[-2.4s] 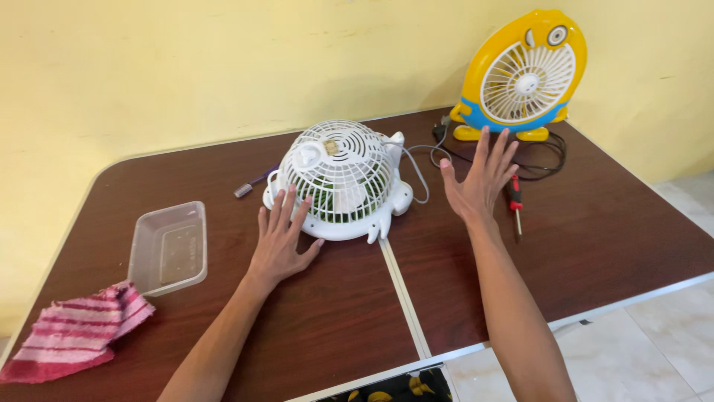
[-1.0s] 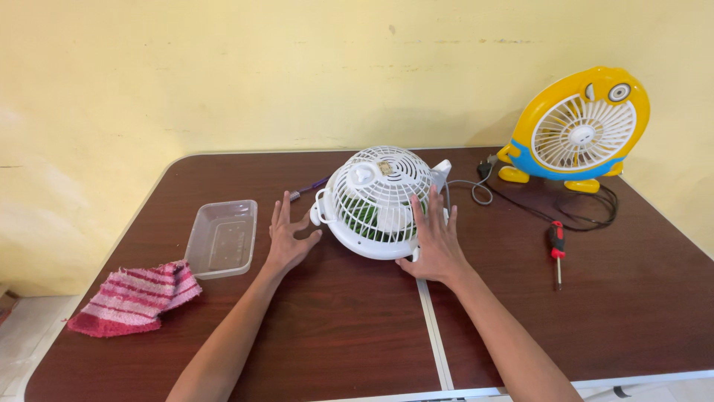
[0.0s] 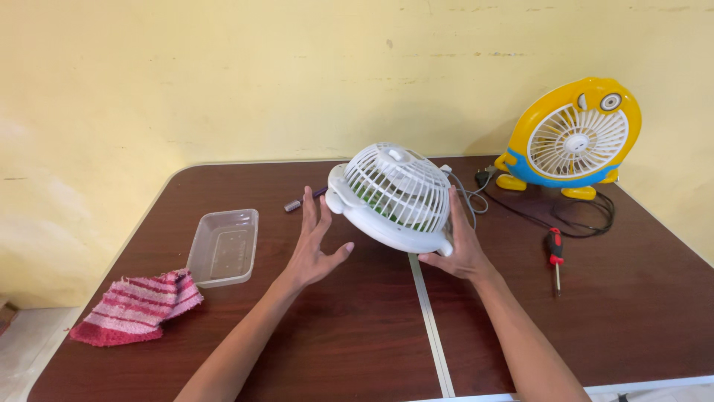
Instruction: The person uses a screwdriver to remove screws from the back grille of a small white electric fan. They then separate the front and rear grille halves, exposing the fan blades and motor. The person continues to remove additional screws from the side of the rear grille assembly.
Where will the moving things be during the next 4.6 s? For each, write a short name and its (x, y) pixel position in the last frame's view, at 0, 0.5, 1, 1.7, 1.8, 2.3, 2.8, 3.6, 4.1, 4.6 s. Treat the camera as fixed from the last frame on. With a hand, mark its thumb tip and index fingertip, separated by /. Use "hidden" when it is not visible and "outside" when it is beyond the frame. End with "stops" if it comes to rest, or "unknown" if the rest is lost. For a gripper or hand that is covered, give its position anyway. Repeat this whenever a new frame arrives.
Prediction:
white rear fan housing with blades and motor: (396, 190) (415, 166) (455, 149) (427, 169) (427, 166) (381, 164) (379, 162) (388, 165) (380, 162) (381, 160)
white front fan cover with green grille: (383, 230) (397, 201) (418, 181) (417, 184) (416, 186) (420, 191) (421, 189) (422, 193) (415, 192) (414, 189)
left hand: (351, 248)/(323, 194) (378, 206)/(364, 148) (411, 163)/(402, 105) (393, 170)/(384, 119) (388, 175)/(382, 124) (383, 210)/(386, 174) (389, 222)/(371, 160) (372, 196)/(373, 161) (376, 200)/(379, 168) (374, 190)/(379, 169)
right hand: (419, 260)/(454, 186) (444, 229)/(460, 181) (467, 211)/(456, 198) (486, 201)/(459, 203) (486, 198)/(462, 200) (442, 213)/(459, 186) (437, 221)/(458, 192) (389, 184)/(401, 154) (380, 184)/(396, 153) (400, 191)/(422, 150)

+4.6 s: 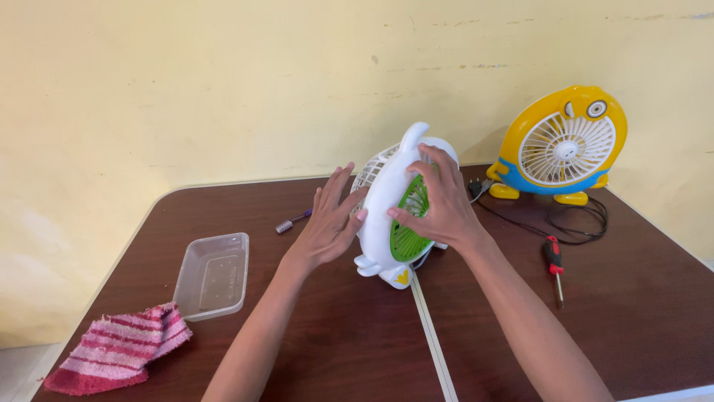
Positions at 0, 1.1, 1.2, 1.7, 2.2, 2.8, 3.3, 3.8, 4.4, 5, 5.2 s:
white rear fan housing with blades and motor: (371, 181) (365, 210) (363, 210) (363, 209) (369, 208) (377, 190) (375, 186) (387, 192) (404, 204) stops
white front fan cover with green grille: (406, 209) (419, 213) (420, 214) (419, 215) (416, 218) (418, 209) (422, 203) (431, 205) (455, 219) (495, 220) (503, 215)
left hand: (365, 212)/(369, 190) (393, 155)/(401, 146) (393, 156)/(398, 147) (397, 171)/(395, 146) (389, 177)/(401, 147) (388, 178)/(396, 151) (374, 215)/(383, 169) (371, 219)/(381, 169) (378, 227)/(382, 171) (363, 220)/(371, 169) (351, 221)/(363, 169)
right hand: (391, 212)/(412, 169) (409, 134)/(419, 149) (411, 133)/(420, 150) (405, 149)/(438, 124) (414, 157)/(432, 142) (374, 216)/(408, 150) (365, 244)/(398, 169) (386, 252)/(418, 177) (433, 257)/(464, 186) (526, 243)/(549, 186) (545, 231)/(573, 186)

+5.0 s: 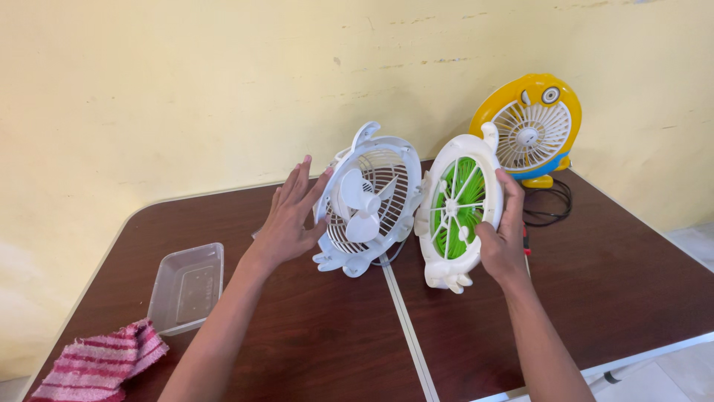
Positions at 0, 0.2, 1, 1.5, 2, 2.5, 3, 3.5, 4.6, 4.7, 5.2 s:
white rear fan housing with blades and motor: (368, 201) (364, 203) (340, 213) (341, 212) (328, 213) (326, 210) (322, 209) (318, 208) (328, 209) stops
white front fan cover with green grille: (457, 209) (467, 204) (467, 221) (466, 221) (463, 222) (453, 237) (473, 224) (465, 224) stops
red and black screwdriver: (527, 248) (527, 248) (527, 248) (527, 248) (527, 248) (527, 248) (527, 248) (541, 238) (501, 211) (475, 218) (404, 264)
left hand: (328, 220)/(330, 170) (317, 222)/(322, 171) (281, 216)/(283, 173) (334, 246)/(341, 211) (370, 284)/(373, 254) (373, 281)/(369, 247) (368, 281)/(366, 248) stops
right hand: (483, 228)/(498, 172) (502, 216)/(523, 170) (501, 241)/(521, 213) (478, 232)/(496, 205) (457, 272)/(458, 250) (460, 276)/(466, 259) (482, 247)/(492, 226) (537, 234)/(535, 232) (492, 229)/(494, 206) (457, 230)/(464, 211) (397, 266)/(401, 255)

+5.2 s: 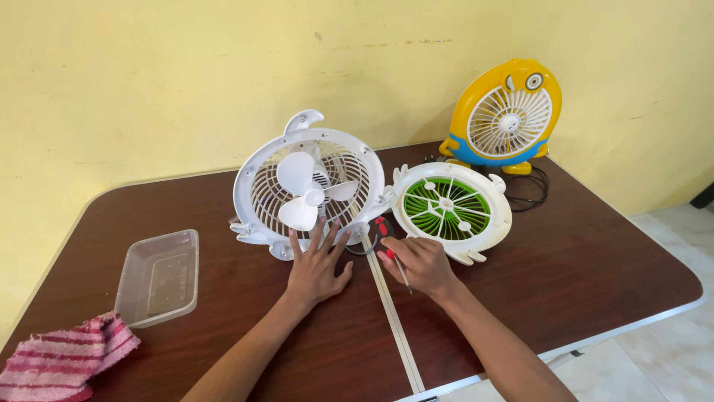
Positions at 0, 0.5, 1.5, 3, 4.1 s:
white rear fan housing with blades and motor: (309, 189) (310, 189) (310, 191) (296, 189) (285, 186)
red and black screwdriver: (390, 250) (393, 243) (389, 241) (424, 224) (389, 225)
left hand: (349, 266)/(347, 231) (350, 268)/(347, 232) (350, 269)/(345, 233) (340, 264)/(331, 229) (355, 253)/(315, 195)
right hand: (381, 250)/(386, 239) (387, 242)/(390, 232) (382, 243)/(386, 232) (411, 225)/(416, 213) (396, 228)/(387, 212)

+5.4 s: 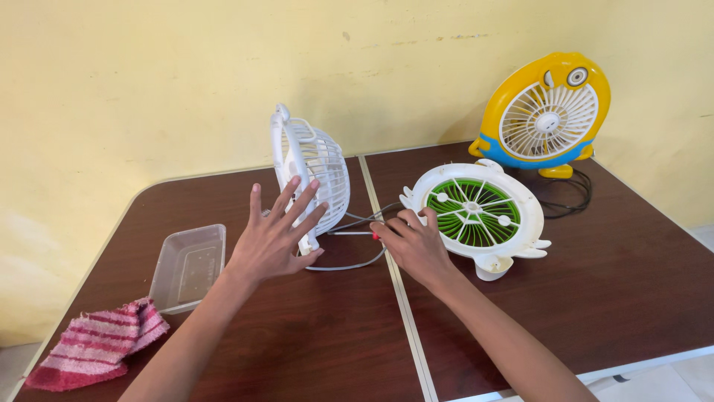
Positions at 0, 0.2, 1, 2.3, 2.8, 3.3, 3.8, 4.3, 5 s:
red and black screwdriver: (374, 234) (365, 231) (336, 234) (333, 237) (335, 237) (338, 238) (348, 235) (356, 233) (384, 219)
left hand: (320, 252)/(324, 203) (309, 250)/(314, 203) (288, 246)/(284, 200) (289, 248)/(277, 236) (290, 247)/(281, 237) (290, 247)/(282, 237) (291, 251)/(277, 236) (296, 283)/(282, 255) (342, 308)/(339, 305)
right hand: (387, 240)/(375, 224) (376, 234)/(366, 222) (344, 239)/(334, 225) (339, 247)/(332, 227) (341, 247)/(334, 226) (344, 247)/(336, 228) (354, 243)/(347, 227) (362, 242)/(355, 227) (382, 235)/(378, 210)

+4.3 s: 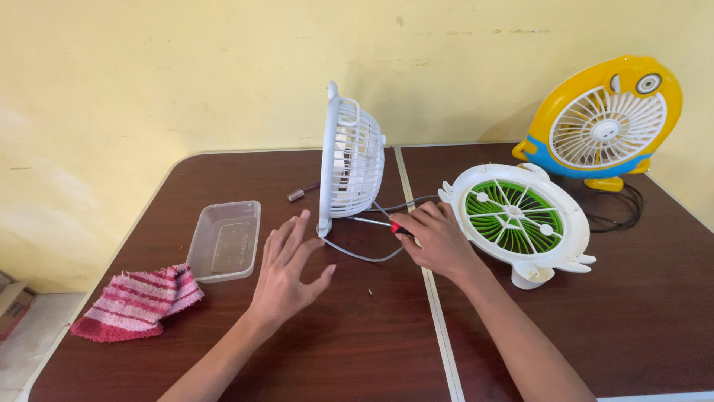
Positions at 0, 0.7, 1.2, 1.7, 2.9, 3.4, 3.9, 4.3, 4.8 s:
white rear fan housing with blades and motor: (350, 159) (350, 159) (350, 159) (350, 159) (350, 171) (351, 174) (355, 173) (359, 178) (379, 184)
red and black screwdriver: (395, 227) (426, 216) (414, 231) (414, 228) (430, 206) (427, 205) (430, 206) (442, 203) (478, 194)
left hand: (331, 270)/(321, 241) (373, 299)/(370, 296) (291, 263)/(288, 259) (234, 233)/(230, 217) (381, 228)/(378, 211) (331, 181)/(316, 143) (333, 135)/(307, 106) (313, 121)/(303, 130) (329, 158)/(311, 171)
right hand: (400, 236)/(395, 220) (423, 231)/(421, 205) (415, 241)/(408, 219) (415, 239)/(410, 218) (426, 216)/(429, 194) (423, 217)/(429, 197) (426, 219)/(431, 200) (434, 213)/(443, 195) (465, 199)/(484, 187)

